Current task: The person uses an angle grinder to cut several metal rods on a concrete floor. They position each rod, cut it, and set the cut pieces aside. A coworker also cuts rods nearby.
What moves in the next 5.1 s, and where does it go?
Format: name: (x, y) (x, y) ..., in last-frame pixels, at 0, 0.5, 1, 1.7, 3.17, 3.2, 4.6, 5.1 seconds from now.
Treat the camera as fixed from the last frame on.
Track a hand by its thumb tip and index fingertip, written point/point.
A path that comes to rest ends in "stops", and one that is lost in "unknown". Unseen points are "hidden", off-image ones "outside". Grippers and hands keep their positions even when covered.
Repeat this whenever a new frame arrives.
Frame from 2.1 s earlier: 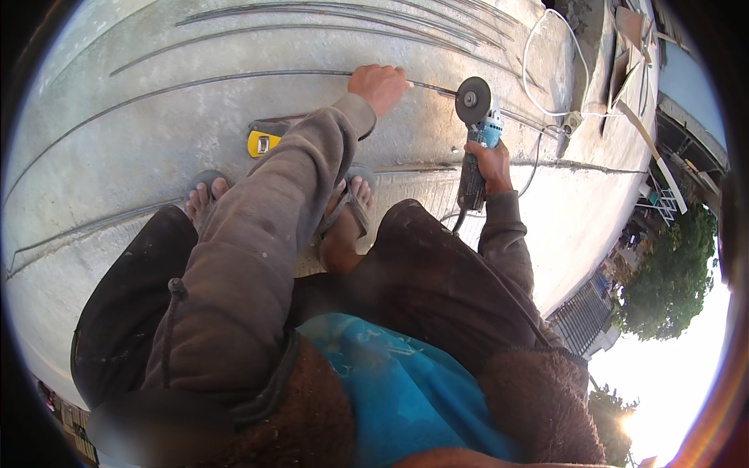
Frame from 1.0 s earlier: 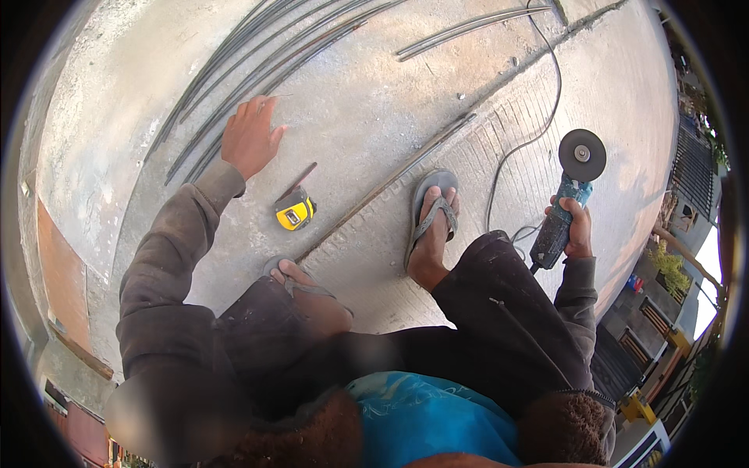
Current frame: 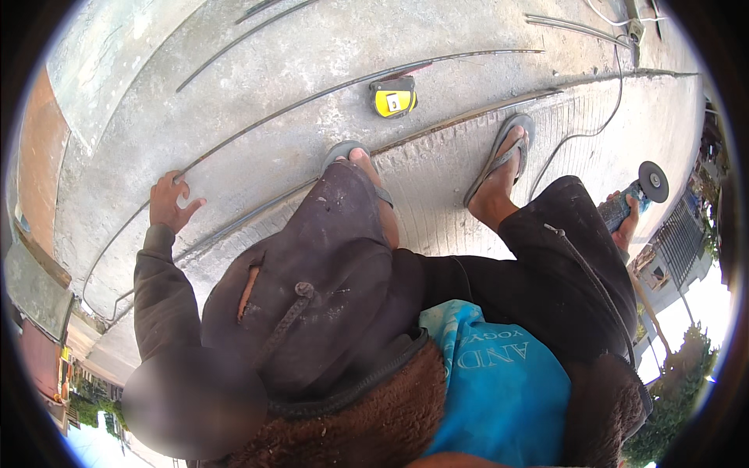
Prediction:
blue angle grinder: (628, 201) (614, 207) (612, 201) (606, 186) (604, 178) (604, 179) (601, 221) (599, 205)
long bent metal rod: (275, 113) (290, 131) (297, 116) (447, 51) (553, 123) (546, 126) (531, 124) (531, 124)
short metal rod: (578, 23) (578, 23) (578, 23) (578, 23) (578, 23) (578, 23) (581, 11) outside
left hand: (199, 202)/(182, 194) (232, 222)/(219, 208) (219, 205)/(207, 187) (324, 134)/(321, 127) (483, 118)/(482, 105) (481, 119)/(481, 105) (517, 5)/outside outside
right hand: (627, 195)/(618, 194) (613, 201)/(605, 198) (609, 193)/(602, 187) (607, 183)/(601, 176) (606, 173)/(598, 165) (605, 174)/(597, 165) (601, 217)/(591, 209) (600, 203)/(590, 194)

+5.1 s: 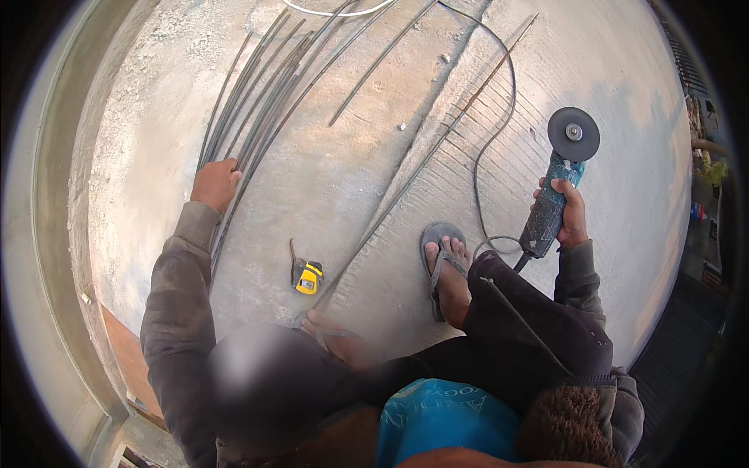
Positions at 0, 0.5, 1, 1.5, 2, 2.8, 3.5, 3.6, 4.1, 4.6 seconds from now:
blue angle grinder: (559, 183) (584, 191) (656, 258) (649, 217) (619, 204) (610, 204) (617, 198) (617, 184) (636, 107) (623, 115)
long bent metal rod: (374, 228) (374, 228) (374, 228) (374, 228) (374, 228) (374, 228) (420, 158) (414, 165) (363, 238) (363, 238)
short metal rod: (379, 58) (394, 48) (427, 55) (537, 85) (525, 69) (536, 66) (510, 83) stops
black power cord: (477, 164) (477, 164) (477, 164) (477, 164) (477, 164) (477, 164) (477, 164) (477, 164) (486, 158) (501, 168)
left hand: (237, 175)/(230, 172) (348, 109)/(340, 102) (381, 122)/(381, 114) (445, 143)/(441, 138) (450, 130)/(448, 128) (452, 118)/(453, 113) (415, 167)/(411, 162) (411, 177)/(408, 172) (486, 196)/(475, 185) (515, 186)/(514, 179)
right hand: (554, 182)/(543, 181) (583, 190)/(575, 188) (655, 252)/(649, 251) (647, 213)/(639, 210) (616, 203)/(609, 200) (607, 205)/(603, 201) (614, 196)/(606, 192) (615, 187)/(607, 182) (632, 120)/(622, 106) (614, 131)/(610, 109)

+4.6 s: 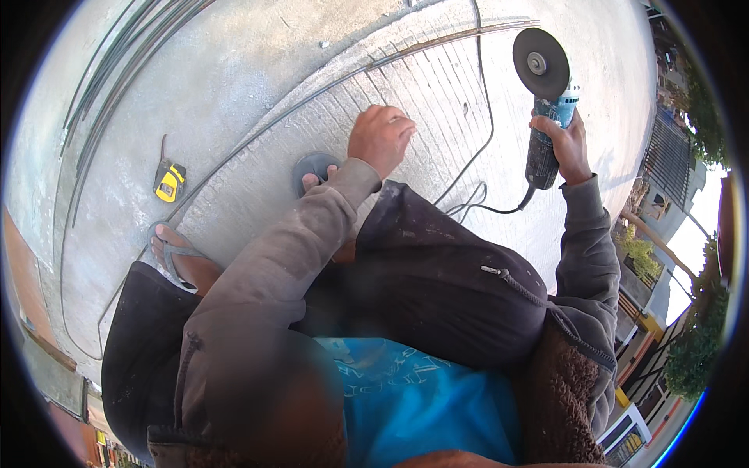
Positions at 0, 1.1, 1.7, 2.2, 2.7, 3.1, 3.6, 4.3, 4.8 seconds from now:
blue angle grinder: (549, 110) (419, 96) (417, 95) (419, 96) (419, 92) stops
long bent metal rod: (240, 149) (220, 167) (220, 169) (213, 175) stops
left hand: (408, 134)/(409, 128) (323, 91)/(322, 88) stops
right hand: (533, 117)/(537, 101) (409, 106)/(417, 89) (407, 106)/(415, 90) (409, 107)/(418, 92) (410, 102)/(416, 88) stops

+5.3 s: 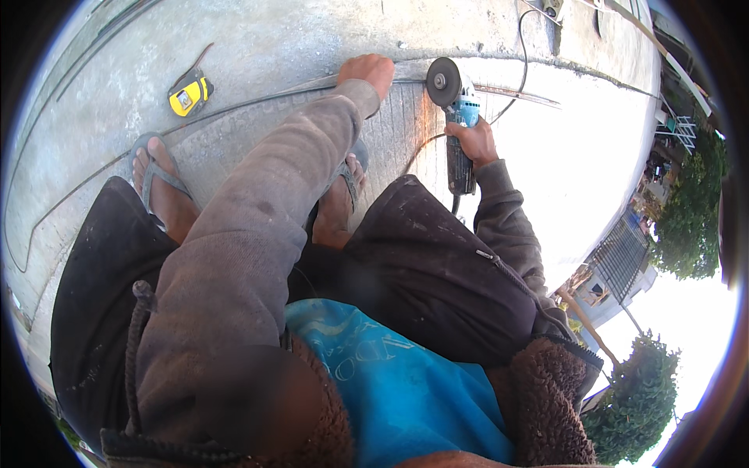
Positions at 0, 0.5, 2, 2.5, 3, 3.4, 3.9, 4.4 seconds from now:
blue angle grinder: (459, 122) (459, 121) (459, 121) (459, 121) (458, 122) (458, 120) (461, 131) (499, 170)
long bent metal rod: (228, 110) (227, 110) (223, 111) (224, 111) (225, 111) (223, 110) (219, 111) (452, 78)
short metal rod: (499, 92) (499, 92) (499, 92) (499, 92) (499, 92) (499, 92) (499, 92) (519, 87)
left hand: (383, 80)/(377, 81) (384, 80)/(378, 81) (384, 80)/(378, 80) (384, 80)/(378, 80) (384, 80)/(378, 80) (384, 81)/(378, 81) (383, 81)/(376, 83) (458, 75)/(445, 68)
right hand: (449, 128)/(454, 120) (450, 127)/(454, 120) (449, 127)/(455, 119) (449, 128)/(454, 119) (448, 130)/(454, 121) (448, 127)/(454, 119) (452, 138)/(455, 131) (494, 166)/(489, 164)

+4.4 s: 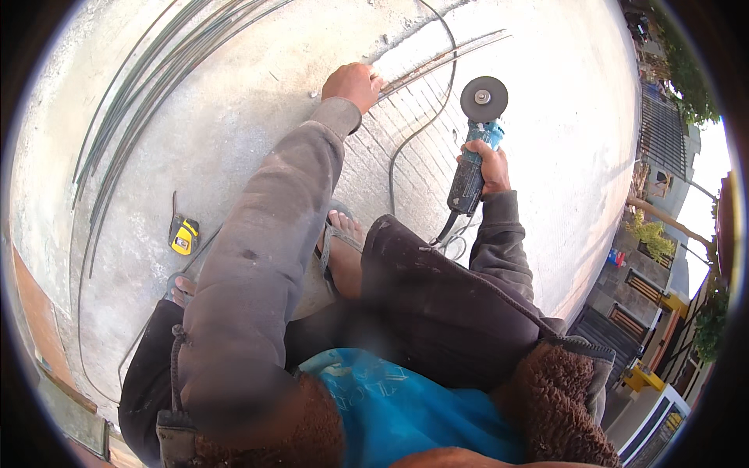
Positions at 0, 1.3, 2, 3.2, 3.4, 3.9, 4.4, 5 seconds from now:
blue angle grinder: (479, 145) (475, 157) (477, 166) (481, 165) (485, 165) (486, 158) (488, 157) (504, 166)
short metal rod: (439, 56) (135, 48) (125, 59) stops
short metal rod: (447, 61) (447, 61) (455, 55) (316, 61) (330, 101) (334, 157) (367, 139) (397, 102)
left hand: (381, 83)/(368, 83) (82, 141)/(86, 121) (401, 98)/(395, 93) (251, 116)/(249, 114) (236, 180)/(230, 176) (242, 214)/(235, 209) (274, 190)/(268, 187) (380, 111)/(371, 107)
right hand: (471, 144)/(467, 145) (467, 158)/(464, 157) (475, 162)/(467, 165) (476, 162)/(468, 163) (481, 158)/(472, 161) (482, 153)/(476, 152) (485, 153)/(478, 151) (502, 159)/(493, 158)

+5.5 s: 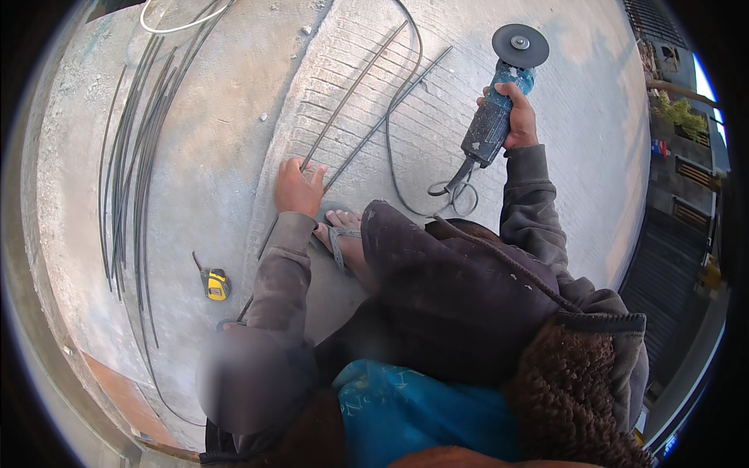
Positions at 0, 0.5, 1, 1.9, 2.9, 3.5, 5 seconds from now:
blue angle grinder: (503, 96) (587, 129) (573, 149) (556, 149) (553, 156) (563, 118) (405, 189)
long bent metal rod: (334, 179) (345, 135) (330, 173) (330, 173) (396, 108) (278, 248) (219, 342)
short metal rod: (330, 122) (334, 84) (350, 72) (373, 101) (431, 72) (400, 91) (400, 91)
left hand: (320, 167)/(304, 162) (338, 149)/(320, 138) (314, 128)/(308, 131) (343, 133)/(343, 125) (383, 114)/(384, 108) (259, 214)/(254, 213) (308, 210)/(306, 204)
right hand: (501, 88)/(494, 90) (582, 120)/(573, 119) (571, 143)/(557, 143) (555, 144)/(542, 144) (551, 150)/(538, 150) (556, 117)/(544, 113) (396, 214)/(413, 171)

